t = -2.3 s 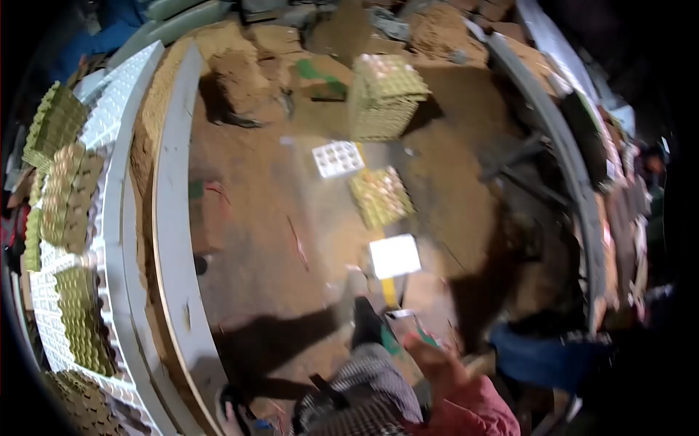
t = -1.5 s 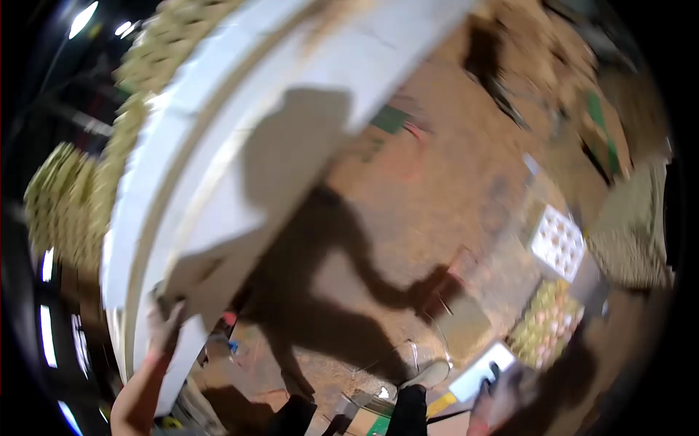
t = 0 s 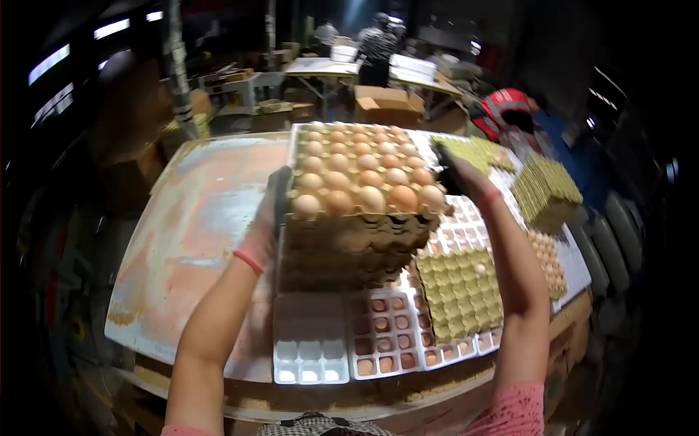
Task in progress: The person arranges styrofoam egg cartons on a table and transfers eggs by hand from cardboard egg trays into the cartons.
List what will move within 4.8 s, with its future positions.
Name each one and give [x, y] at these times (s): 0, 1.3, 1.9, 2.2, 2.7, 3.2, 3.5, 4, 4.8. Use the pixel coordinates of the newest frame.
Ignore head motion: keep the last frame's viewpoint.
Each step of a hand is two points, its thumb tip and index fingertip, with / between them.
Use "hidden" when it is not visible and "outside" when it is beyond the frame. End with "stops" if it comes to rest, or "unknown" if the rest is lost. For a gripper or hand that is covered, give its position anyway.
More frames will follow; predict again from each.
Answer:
cardboard tray of brown eggs: [366, 169] [355, 357] [348, 351] [340, 349] [340, 349] [340, 349] [335, 352] [393, 353] [455, 302]
empty green cardboard egg tray: [461, 294] [461, 294] [461, 294] [461, 294] [469, 291] [468, 301] [485, 298] [485, 298] hidden
pale white egg: [479, 268] [479, 268] [498, 264] [507, 262] [522, 264] [533, 266] stops
left hand: [295, 183]/[300, 165] [327, 328]/[347, 311] [349, 314]/[341, 298] [400, 329]/[391, 311] [440, 307]/[424, 296] [438, 327]/[422, 318] [275, 351]/[271, 348] [335, 379]/[337, 370] [434, 323]/[423, 309]
right hand: [436, 144]/[424, 157] [366, 422]/[371, 407] [481, 279]/[475, 262] [517, 268]/[511, 252] [540, 268]/[544, 251] [501, 310]/[508, 287] [404, 349]/[408, 336] [463, 338]/[456, 326] [508, 291]/[502, 293]

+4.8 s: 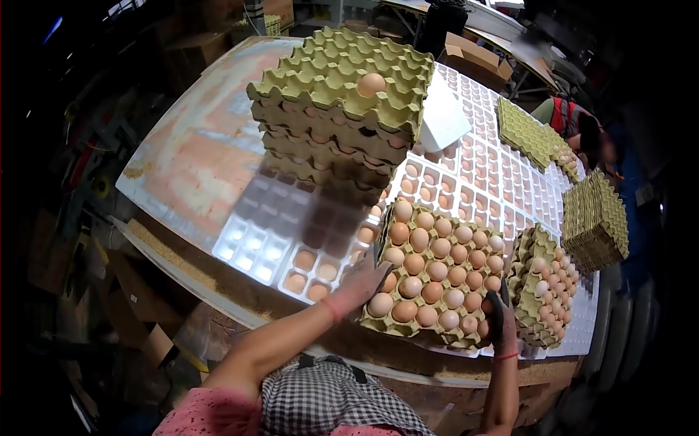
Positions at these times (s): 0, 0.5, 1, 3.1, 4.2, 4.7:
cardboard tray of brown eggs: [437, 272] [399, 280] stops
white styrofoam egg carton: hidden hidden hidden [424, 109] [135, 185] [208, 191]
white styrofoam egg carton: hidden hidden hidden [491, 122] [162, 106] [265, 89]
left hand: [387, 276]/[386, 254] [325, 301]/[337, 273] [314, 270]/[325, 253] [427, 120]/[409, 127] [145, 200]/[134, 184] [221, 231]/[219, 207]
right hand: [493, 293]/[486, 293] [356, 334]/[361, 307] [362, 304]/[373, 291] [464, 120]/[487, 123] [165, 155]/[169, 125] [263, 114]/[269, 96]

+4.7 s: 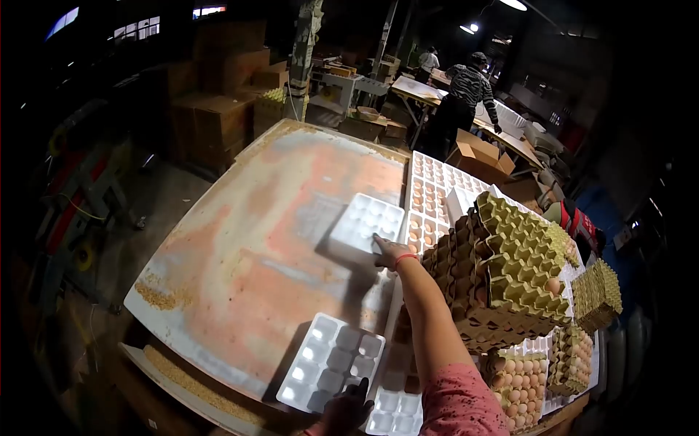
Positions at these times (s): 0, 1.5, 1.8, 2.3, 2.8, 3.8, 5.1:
brown egg: hidden [515, 366] [515, 366] [522, 365] [405, 379] hidden hidden
brown egg: hidden hidden hidden [544, 367] [465, 380] hidden hidden
white styrofoam egg carton: [331, 365] [369, 305] [369, 305] [369, 305] [369, 305] [362, 298] [366, 316]
left hand: [360, 405]/[352, 382] [506, 390]/[512, 378] [511, 386]/[523, 372] [513, 370]/[513, 366] [404, 391]/[400, 365] [257, 249]/[222, 218] [331, 170]/[342, 143]
right hand: [377, 263]/[375, 236] [543, 387]/[543, 377] [517, 395]/[522, 383] [540, 382]/[541, 370] [478, 390]/[479, 372] [366, 326]/[376, 296] [421, 224]/[439, 206]

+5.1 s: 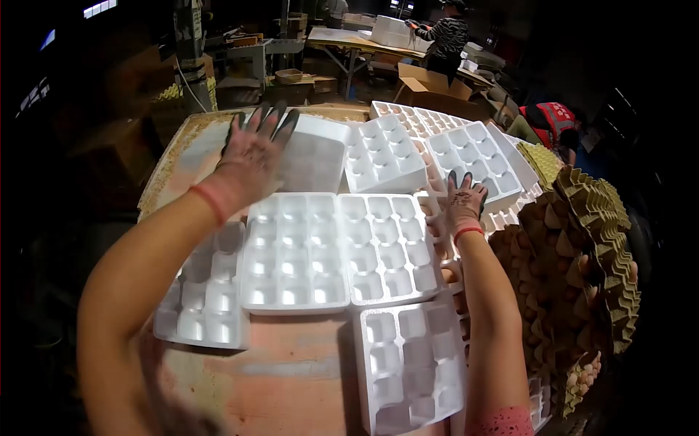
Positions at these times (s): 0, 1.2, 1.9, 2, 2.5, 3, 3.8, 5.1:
white styrofoam egg carton: [410, 365] [410, 365] [410, 365] [410, 365] [419, 385] [412, 382] stops
white styrofoam egg carton: [475, 163] outside [258, 430] [258, 430] [291, 399] [287, 422] stops
white styrofoam egg carton: [311, 155] hidden hidden hidden [116, 287] [130, 284] [129, 282] [106, 286]
white styrofoam egg carton: hidden hidden outside [142, 419] [185, 415] stops
white styrofoam egg carton: hidden [487, 173] [487, 173] [487, 173] [487, 173] [491, 174] [337, 201] outside
right hand: [438, 210]/[454, 176] outside outside outside [314, 433]/[345, 408] [445, 179]/[464, 162] [372, 318]/[355, 282] [264, 348]/[269, 299]

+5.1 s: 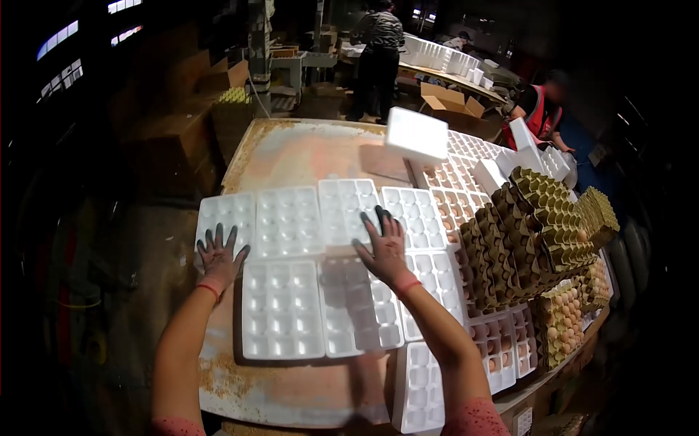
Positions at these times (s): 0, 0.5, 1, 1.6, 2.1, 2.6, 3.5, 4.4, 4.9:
white styrofoam egg carton: [349, 213] [355, 219] [359, 223] stops
white styrofoam egg carton: hidden hidden hidden [606, 275] [564, 239] [571, 231] [565, 235] stops
white styrofoam egg carton: hidden hidden hidden hidden [624, 226] [554, 187] [571, 149] [540, 168] [540, 168]
white styrofoam egg carton: hidden hidden hidden [516, 147] [516, 147] [516, 147] [512, 176] [505, 182] [555, 176]
left hand: [245, 252]/[233, 228] [235, 256]/[230, 230] [238, 290]/[238, 259] [530, 331]/[534, 282] [624, 221]/[628, 192] [561, 196]/[554, 173] [579, 173]/[583, 164] [479, 257]/[482, 211] [575, 199]/[573, 156]
right hand: [357, 244]/[366, 215] [335, 236]/[353, 219] [449, 335]/[467, 309] [586, 322]/[600, 307] [566, 259]/[572, 243] [568, 236]/[566, 236] [527, 195]/[523, 191] [509, 194]/[509, 177] [564, 202]/[567, 188]

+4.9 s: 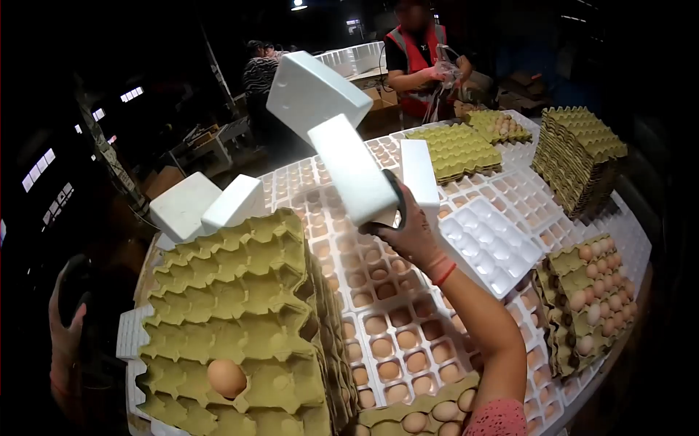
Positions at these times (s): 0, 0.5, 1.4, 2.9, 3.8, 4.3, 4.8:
white styrofoam egg carton: [488, 245] [477, 256] hidden hidden hidden hidden hidden
white styrofoam egg carton: [352, 169] [147, 174] [80, 412] outside stops
white styrofoam egg carton: hidden hidden hidden [91, 385] [108, 379] stops
white styrofoam egg carton: hidden hidden [139, 306] [139, 306] [90, 343] [127, 434] [144, 430]
left hand: [92, 319]/[69, 264] [44, 208]/[70, 198] unknown
right hand: [366, 225]/[385, 178] [467, 254]/[490, 195] [251, 281]/[271, 46] [102, 404]/[101, 402] [91, 379]/[101, 367] [109, 358]/[105, 344] [119, 351]/[121, 338]

